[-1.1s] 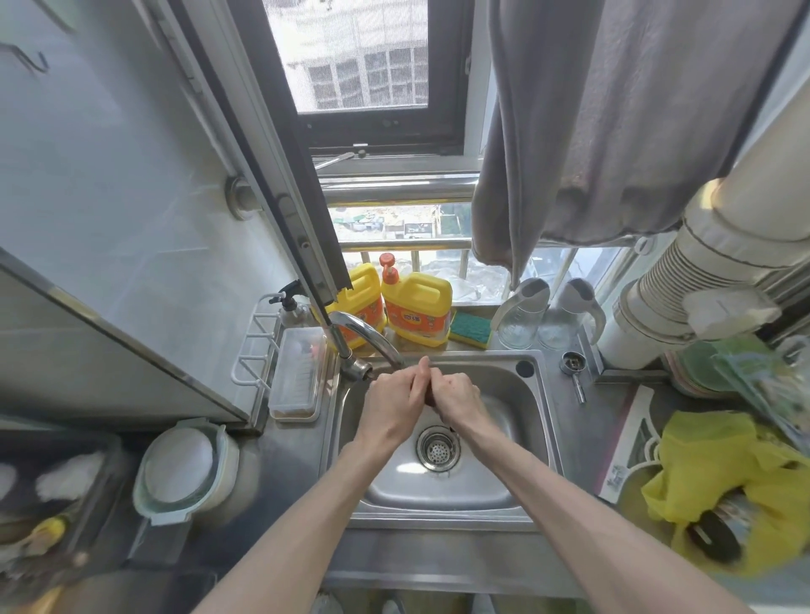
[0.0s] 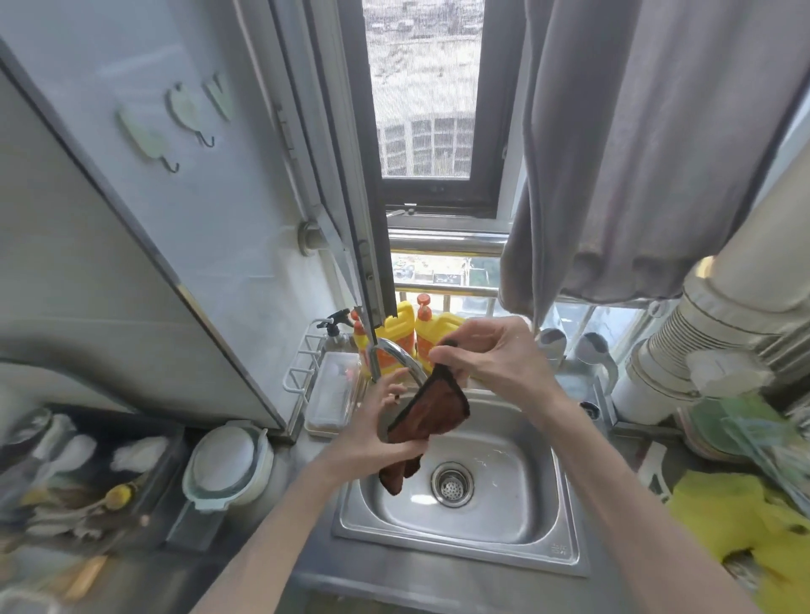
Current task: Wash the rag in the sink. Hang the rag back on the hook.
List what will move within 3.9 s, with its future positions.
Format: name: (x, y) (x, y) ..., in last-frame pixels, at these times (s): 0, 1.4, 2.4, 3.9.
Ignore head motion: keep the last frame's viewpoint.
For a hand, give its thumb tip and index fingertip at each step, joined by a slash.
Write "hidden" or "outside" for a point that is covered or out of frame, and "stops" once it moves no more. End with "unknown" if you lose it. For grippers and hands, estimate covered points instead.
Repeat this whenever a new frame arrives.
brown rag with dark trim: (427, 415) (275, 375) (235, 273) (239, 268)
left hand: (429, 444)/(420, 387) (262, 285)/(278, 303) (183, 176)/(190, 184) (207, 220)/(190, 195)
right hand: (433, 352)/(437, 346) (266, 297)/(258, 293) (192, 182)/(193, 192) (224, 226)/(208, 209)

